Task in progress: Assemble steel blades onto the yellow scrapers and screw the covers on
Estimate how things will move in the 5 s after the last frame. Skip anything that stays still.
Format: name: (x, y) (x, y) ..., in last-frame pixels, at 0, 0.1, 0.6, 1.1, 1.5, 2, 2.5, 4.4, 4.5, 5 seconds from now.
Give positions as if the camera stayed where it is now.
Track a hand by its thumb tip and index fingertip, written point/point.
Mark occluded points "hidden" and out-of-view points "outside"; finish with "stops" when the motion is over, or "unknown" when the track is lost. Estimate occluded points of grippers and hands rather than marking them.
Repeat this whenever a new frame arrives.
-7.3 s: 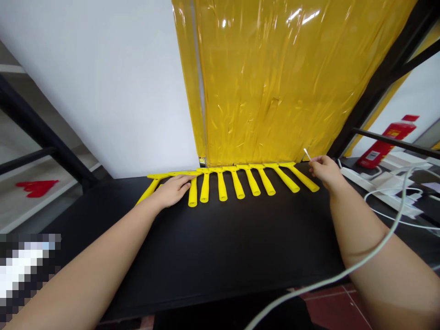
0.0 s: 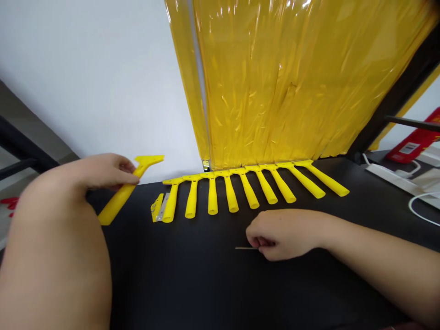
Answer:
small screwdriver: (250, 248) (247, 228) (259, 215) (257, 210) (257, 214) (255, 215) (257, 219) (269, 224) (269, 227) (272, 221)
yellow scraper handle: (126, 190) (149, 194) (242, 248) (238, 252) (239, 253) (239, 254) (239, 258) (264, 265) (264, 265) (261, 267)
yellow scraper cover plate: (156, 207) (156, 207) (156, 207) (156, 207) (158, 208) (154, 210) (149, 220) (230, 247) stops
steel blade: (163, 207) (163, 207) (163, 207) (163, 207) (163, 207) (160, 210) (156, 221) (237, 250) stops
left hand: (139, 180)/(133, 176) (159, 183)/(159, 177) (238, 260)/(239, 254) (157, 194)/(155, 194) (166, 204)/(158, 198) (164, 205)/(158, 200) (161, 216)/(158, 210) (170, 235)/(177, 229) (161, 241)/(168, 233) (195, 244)/(197, 247)
right hand: (268, 252)/(265, 254) (262, 234)/(259, 236) (253, 238)/(256, 225) (255, 238)/(254, 217) (257, 241)/(254, 218) (258, 240)/(254, 219) (258, 242)/(253, 220) (284, 248)/(272, 225) (283, 248)/(271, 225) (280, 249)/(268, 223)

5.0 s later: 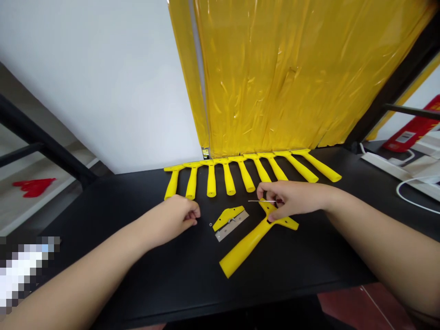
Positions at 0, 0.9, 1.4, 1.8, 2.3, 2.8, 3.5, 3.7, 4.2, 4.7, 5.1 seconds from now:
small screwdriver: (264, 201) (251, 193) (248, 194) (248, 196) (255, 201) (265, 209) (265, 207) (271, 213) hidden hidden hidden
yellow scraper handle: (252, 239) (211, 212) (207, 193) (211, 197) (212, 196) (214, 203) (216, 205) (216, 206) (219, 208) (220, 210) (223, 209)
steel blade: (232, 225) (232, 225) (232, 226) (238, 232) (243, 238) (250, 189) (247, 188) (249, 194) (246, 201) stops
left hand: (193, 221)/(196, 223) (209, 217)/(219, 207) (210, 200)/(212, 187) (212, 202)/(218, 192) (211, 202)/(218, 193) (212, 207)/(220, 196) (214, 209)/(222, 197) (214, 210)/(222, 198) (215, 212)/(224, 202) stops
right hand: (270, 224)/(261, 204) (259, 199)/(259, 202) (252, 220)/(244, 220) (254, 227)/(251, 230) (262, 236)/(254, 238) (249, 199)/(251, 195) (245, 196)/(252, 191) (245, 200)/(249, 190) (241, 203)/(246, 199) stops

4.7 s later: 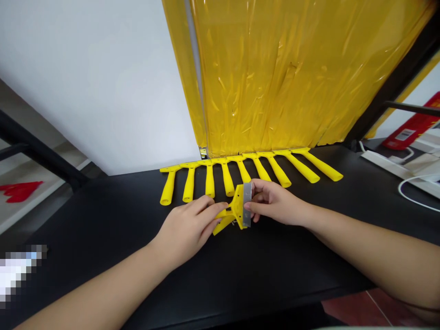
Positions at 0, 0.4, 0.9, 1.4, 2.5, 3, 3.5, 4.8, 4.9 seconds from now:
yellow scraper handle: (221, 214) (224, 213) (219, 214) (221, 220) (209, 202) (211, 204) stops
yellow scraper cover plate: (223, 225) (223, 225) hidden hidden (229, 223) (243, 218) (247, 211) (234, 201) (234, 201)
steel blade: (247, 205) (248, 206) (249, 211) (247, 216) (231, 196) (233, 200) (234, 200) (240, 217) (240, 217)
left hand: (216, 218)/(227, 207) (219, 218)/(227, 208) (213, 221)/(236, 212) (218, 231)/(244, 222) (209, 212)/(228, 198) (210, 216)/(232, 202) (211, 216)/(231, 200) (215, 216)/(230, 200) (215, 216)/(230, 201)
right hand: (242, 209)/(245, 201) (243, 209)/(248, 199) (241, 214)/(244, 209) (240, 218)/(241, 214) (245, 222)/(242, 219) (253, 222)/(257, 223) (257, 212)/(251, 215) (240, 206)/(239, 201) (242, 204)/(240, 199)

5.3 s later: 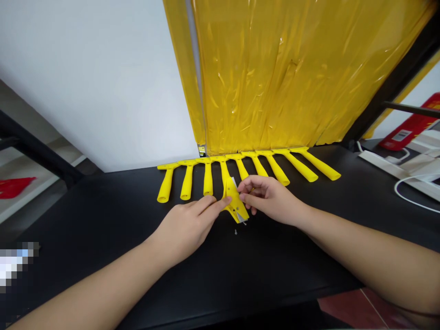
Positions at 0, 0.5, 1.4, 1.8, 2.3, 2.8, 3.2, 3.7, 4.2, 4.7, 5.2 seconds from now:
yellow scraper handle: (216, 203) (213, 201) (216, 203) (216, 205) (197, 186) (198, 185) (205, 190) (209, 195) (218, 209) (222, 216) (216, 208)
yellow scraper cover plate: (235, 201) (234, 199) (233, 200) (234, 202) (214, 180) (212, 179) (220, 187) (224, 194) (235, 209) (240, 217) (233, 207)
steel blade: (241, 217) (239, 214) (241, 199) (240, 201) (220, 177) (218, 175) (226, 185) (230, 192) (241, 210) (248, 220) (240, 206)
small metal nut: (208, 226) (208, 226) (208, 226) (208, 226) (208, 226) hidden hidden hidden hidden hidden (229, 194)
left hand: (213, 214)/(230, 199) (210, 214)/(228, 198) (211, 214)/(228, 202) (212, 216)/(231, 203) (200, 198)/(211, 181) (198, 196)/(208, 180) (205, 203)/(215, 188) (207, 207)/(220, 195) (214, 219)/(232, 209) (213, 228)/(237, 219) (213, 219)/(232, 208)
right hand: (237, 199)/(238, 194) (238, 202)/(234, 192) (237, 203)/(241, 197) (235, 205)/(245, 192) (234, 236)/(222, 229) (213, 246)/(198, 232) (242, 232)/(236, 242) (246, 225)/(241, 229) (243, 200)/(244, 201) (242, 202)/(243, 197) (244, 194)/(247, 194)

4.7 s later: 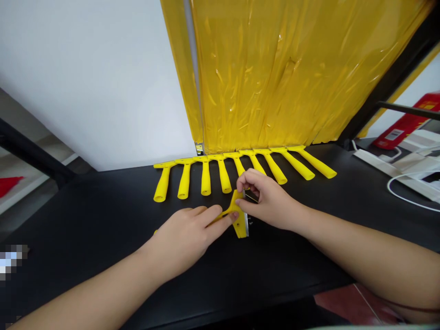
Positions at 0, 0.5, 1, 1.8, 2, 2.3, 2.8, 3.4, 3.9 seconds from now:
yellow scraper handle: (220, 215) (213, 207) (209, 201) (212, 204) (212, 204) (213, 204) (212, 212) (208, 208) (208, 207)
yellow scraper cover plate: (239, 215) (231, 205) (226, 200) (228, 200) (229, 201) (230, 199) (234, 202) (229, 200) (228, 199)
steel blade: (246, 219) (238, 205) (232, 198) (232, 189) (233, 186) (235, 192) (241, 201) (236, 197) (235, 197)
small metal nut: (196, 220) (196, 220) (210, 216) (231, 211) (232, 210) hidden hidden hidden hidden
left hand: (211, 227)/(235, 218) (211, 218)/(230, 207) (206, 213)/(222, 199) (208, 214)/(225, 201) (209, 215)/(227, 203) (209, 215)/(228, 201) (203, 219)/(236, 211) (206, 217)/(229, 209) (208, 216)/(228, 209)
right hand: (240, 201)/(242, 196) (242, 193)/(245, 192) (248, 217)/(250, 220) (238, 212)/(235, 213) (235, 212)/(237, 209) (231, 212)/(241, 197) (229, 204)/(236, 199) (248, 172)/(251, 187) (320, 241)/(307, 229)

